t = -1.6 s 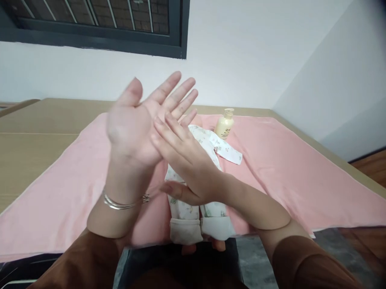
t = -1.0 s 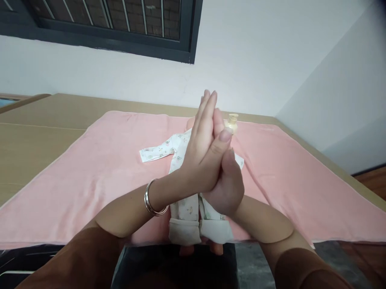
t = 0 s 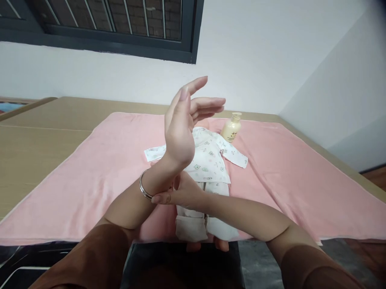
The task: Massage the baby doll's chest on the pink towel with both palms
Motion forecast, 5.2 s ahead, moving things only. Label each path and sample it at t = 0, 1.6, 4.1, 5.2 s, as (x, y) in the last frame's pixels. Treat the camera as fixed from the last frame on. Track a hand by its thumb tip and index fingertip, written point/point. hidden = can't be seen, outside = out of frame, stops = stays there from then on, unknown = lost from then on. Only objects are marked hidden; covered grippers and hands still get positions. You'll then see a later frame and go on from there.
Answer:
left hand: (178, 84)/(208, 72) (214, 86)/(242, 86) (230, 61)/(238, 114) (198, 121)/(199, 120)
right hand: (151, 209)/(151, 175) (148, 223)/(143, 184) (144, 223)/(139, 183) (210, 121)/(210, 115)

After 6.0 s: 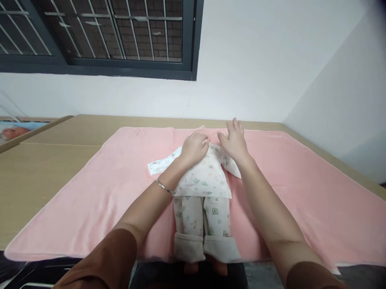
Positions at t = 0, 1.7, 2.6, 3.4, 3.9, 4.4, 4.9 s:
left hand: (207, 143)/(210, 142) (194, 128)/(204, 128) (231, 155)/(241, 130) (193, 150)/(197, 145) (193, 154)/(196, 148) (193, 152)/(196, 146) (198, 148)/(197, 145)
right hand: (219, 134)/(225, 123) (180, 143)/(183, 124) (223, 134)/(226, 109) (202, 147)/(209, 145) (199, 154)/(205, 144) (202, 150)/(206, 143) (206, 148)/(205, 150)

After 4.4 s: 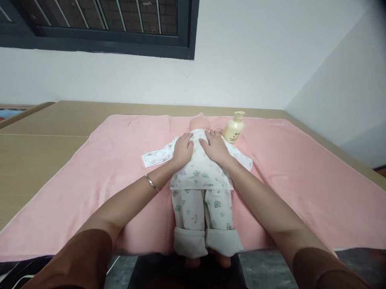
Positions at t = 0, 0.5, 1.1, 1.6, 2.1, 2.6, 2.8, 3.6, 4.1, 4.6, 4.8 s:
baby doll in white printed pajamas: (201, 178) (202, 178) (206, 172) (204, 180) (202, 183) (203, 179) (201, 177) stops
left hand: (191, 142)/(194, 135) (197, 138)/(195, 135) (203, 141)/(200, 137) stops
right hand: (201, 139)/(205, 132) (205, 137)/(204, 139) (167, 196)/(145, 178) (171, 190)/(159, 182) (176, 186)/(168, 178) (192, 143)/(183, 135) (204, 135)/(200, 136) (202, 141)/(207, 135) (201, 139)/(203, 135) (203, 140)/(200, 135) (206, 135)/(204, 125)

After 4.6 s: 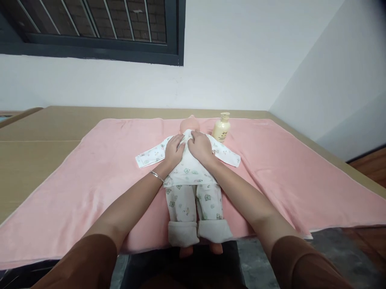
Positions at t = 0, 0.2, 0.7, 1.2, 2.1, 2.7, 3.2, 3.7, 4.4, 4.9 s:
right hand: (193, 139)/(190, 135) (195, 135)/(193, 126) (190, 139)/(189, 131) (168, 160)/(161, 152) (196, 120)/(192, 113) (215, 114)/(214, 112) (198, 116)/(187, 114) (180, 126)/(171, 121) (198, 126)/(174, 132) (194, 130)/(188, 127)

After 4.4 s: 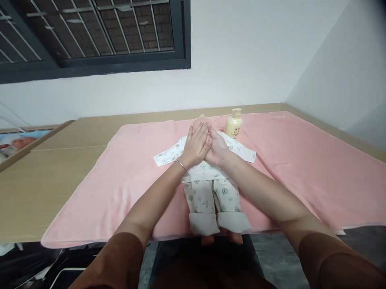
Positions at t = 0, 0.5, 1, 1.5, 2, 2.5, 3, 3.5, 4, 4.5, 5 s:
left hand: (213, 140)/(214, 127) (200, 139)/(200, 132) (196, 142)/(199, 136) (195, 141)/(197, 136) (195, 139)/(197, 133) (200, 137)/(198, 133) (200, 139)/(199, 133) (199, 137)/(197, 133) (198, 137)/(196, 133) (199, 137)/(197, 138) (200, 138)/(198, 142)
right hand: (211, 123)/(188, 130) (207, 127)/(201, 124) (208, 134)/(213, 133) (202, 138)/(209, 130) (204, 135)/(210, 133) (206, 136)/(208, 133) (205, 135)/(207, 134) (205, 134)/(208, 135) (204, 138)/(207, 140) (204, 137)/(207, 139) (203, 135)/(208, 136)

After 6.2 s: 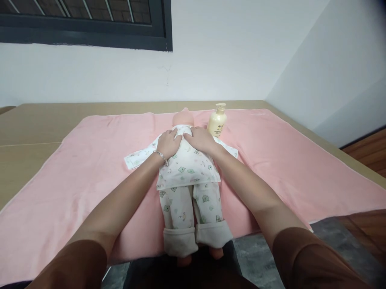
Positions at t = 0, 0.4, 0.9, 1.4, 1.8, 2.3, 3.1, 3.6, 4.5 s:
left hand: (179, 135)/(178, 130) (177, 135)/(176, 131) (180, 136)/(178, 138) (180, 134)/(177, 139) (180, 135)/(177, 139) (180, 136)/(176, 130) (180, 135)/(180, 141) (180, 135)/(178, 132) (175, 137)/(177, 131)
right hand: (184, 133)/(190, 135) (186, 137)/(187, 132) (185, 138)/(189, 135) (185, 139)/(188, 133) (184, 140)/(188, 130) (184, 136)/(188, 131) (183, 139)/(185, 135) (184, 139)/(186, 138) (181, 138)/(180, 130)

